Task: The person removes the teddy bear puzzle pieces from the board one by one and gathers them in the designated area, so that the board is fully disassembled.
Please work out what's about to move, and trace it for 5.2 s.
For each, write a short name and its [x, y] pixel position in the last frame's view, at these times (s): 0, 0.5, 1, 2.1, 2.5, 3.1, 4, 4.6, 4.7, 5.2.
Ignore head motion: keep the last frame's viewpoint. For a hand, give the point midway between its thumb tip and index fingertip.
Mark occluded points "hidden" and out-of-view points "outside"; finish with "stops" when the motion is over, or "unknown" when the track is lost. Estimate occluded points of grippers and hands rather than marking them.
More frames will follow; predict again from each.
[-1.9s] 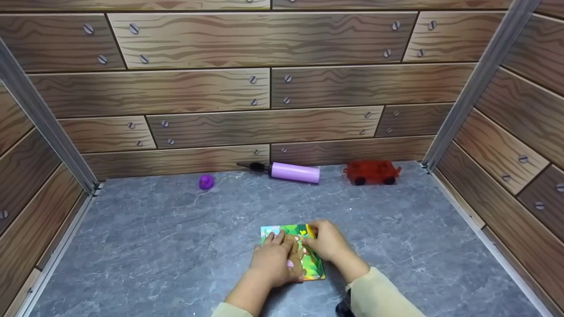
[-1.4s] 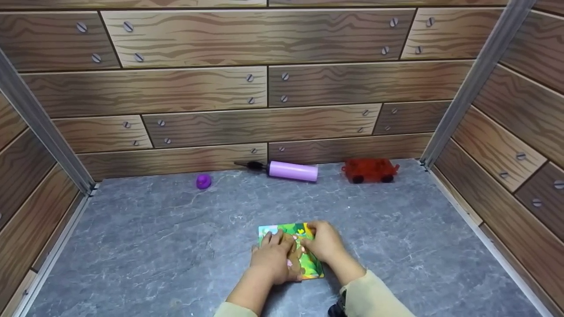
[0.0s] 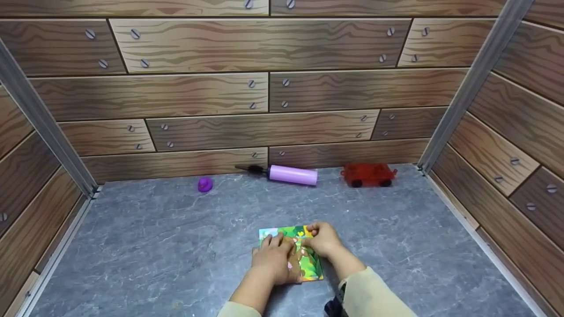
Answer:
green and yellow corner puzzle piece: [303, 232] [302, 232] [303, 231] [319, 220] [323, 218] stops
right hand: [313, 237] [315, 236] [315, 238] [331, 220] [336, 217] [335, 219] [335, 220] [337, 218] [338, 217] [316, 227]

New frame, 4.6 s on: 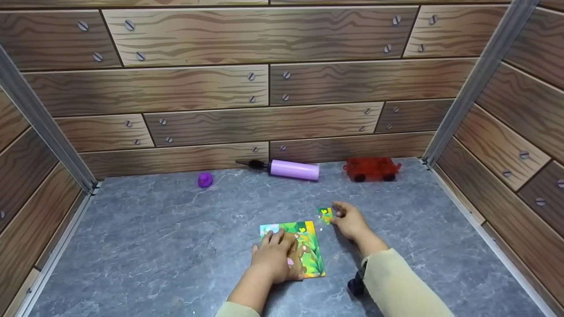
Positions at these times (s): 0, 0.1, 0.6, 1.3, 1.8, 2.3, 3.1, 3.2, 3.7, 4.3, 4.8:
green and brown bear-head puzzle piece: [287, 228] [287, 228] [287, 228] [287, 228] [287, 228] [287, 228] [288, 230] [287, 230] [288, 230] [299, 224] [313, 215]
left hand: [309, 256] [309, 256] [309, 256] [304, 254] [298, 253] stops
right hand: [340, 213] [340, 213] [318, 223] [302, 237] [302, 239] [302, 239] [302, 238] [303, 237] [302, 234] [312, 226] [327, 216]

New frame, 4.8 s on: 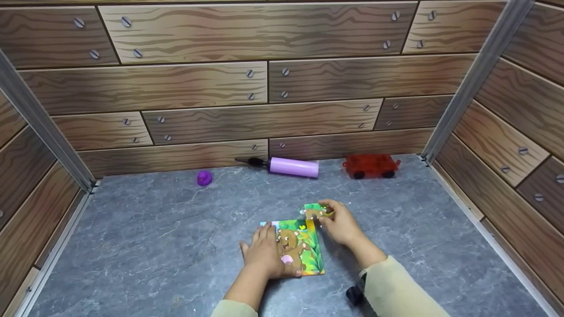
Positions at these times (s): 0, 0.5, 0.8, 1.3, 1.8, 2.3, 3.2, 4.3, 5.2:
green and brown bear-head puzzle piece: [313, 212] [328, 204] [338, 201] [347, 203] [349, 205] stops
right hand: [327, 213] [342, 205] [350, 203] [359, 205] [361, 207] [360, 208] [359, 209] [351, 208] [296, 226]

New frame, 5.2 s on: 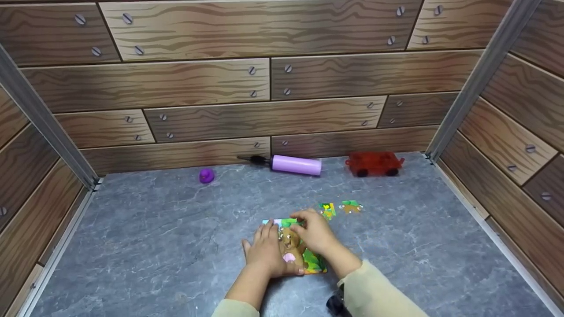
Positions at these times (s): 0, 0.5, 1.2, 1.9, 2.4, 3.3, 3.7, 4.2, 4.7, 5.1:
blue and green corner puzzle piece: [273, 222] [273, 222] [273, 222] [273, 222] [274, 228] [281, 223] [303, 207] [340, 195] [362, 198] [374, 201]
left hand: [298, 246] [298, 246] [293, 239] [287, 238] stops
right hand: [298, 224] [289, 235] [290, 238] [290, 238] [290, 238] [296, 229] [316, 213] [353, 201] [376, 203] [387, 205]

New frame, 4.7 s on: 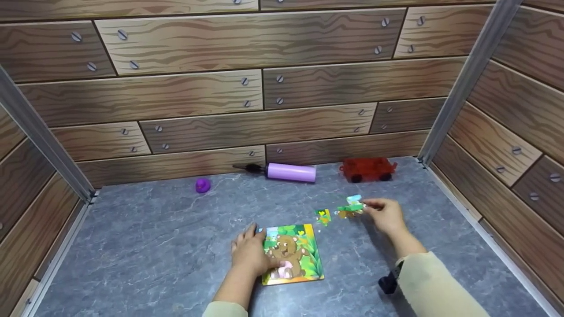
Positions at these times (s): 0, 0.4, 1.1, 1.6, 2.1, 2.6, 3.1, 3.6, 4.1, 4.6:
blue and green corner puzzle piece: [355, 203] [367, 205] stops
right hand: [370, 208] [381, 210] [385, 213] [381, 215] [380, 215] [382, 214] [356, 216] [325, 234] [316, 250] [315, 252]

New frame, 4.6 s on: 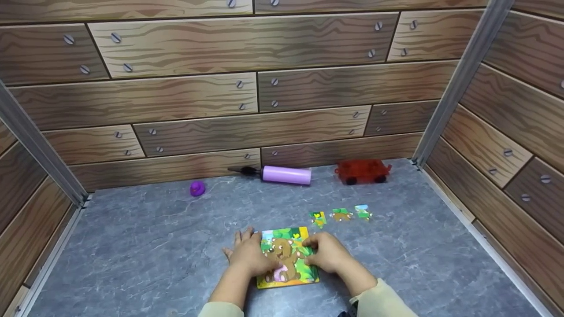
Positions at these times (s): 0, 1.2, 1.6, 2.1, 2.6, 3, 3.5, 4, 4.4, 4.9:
leafy bear-paw puzzle piece: [300, 253] [301, 250] [301, 249] [301, 249] [301, 245] [317, 231] [347, 216] [375, 207] [381, 208] [385, 208]
right hand: [311, 255] [311, 255] [311, 254] [313, 254] [316, 246] [331, 233] [361, 217] [386, 209] [393, 209] [398, 211]

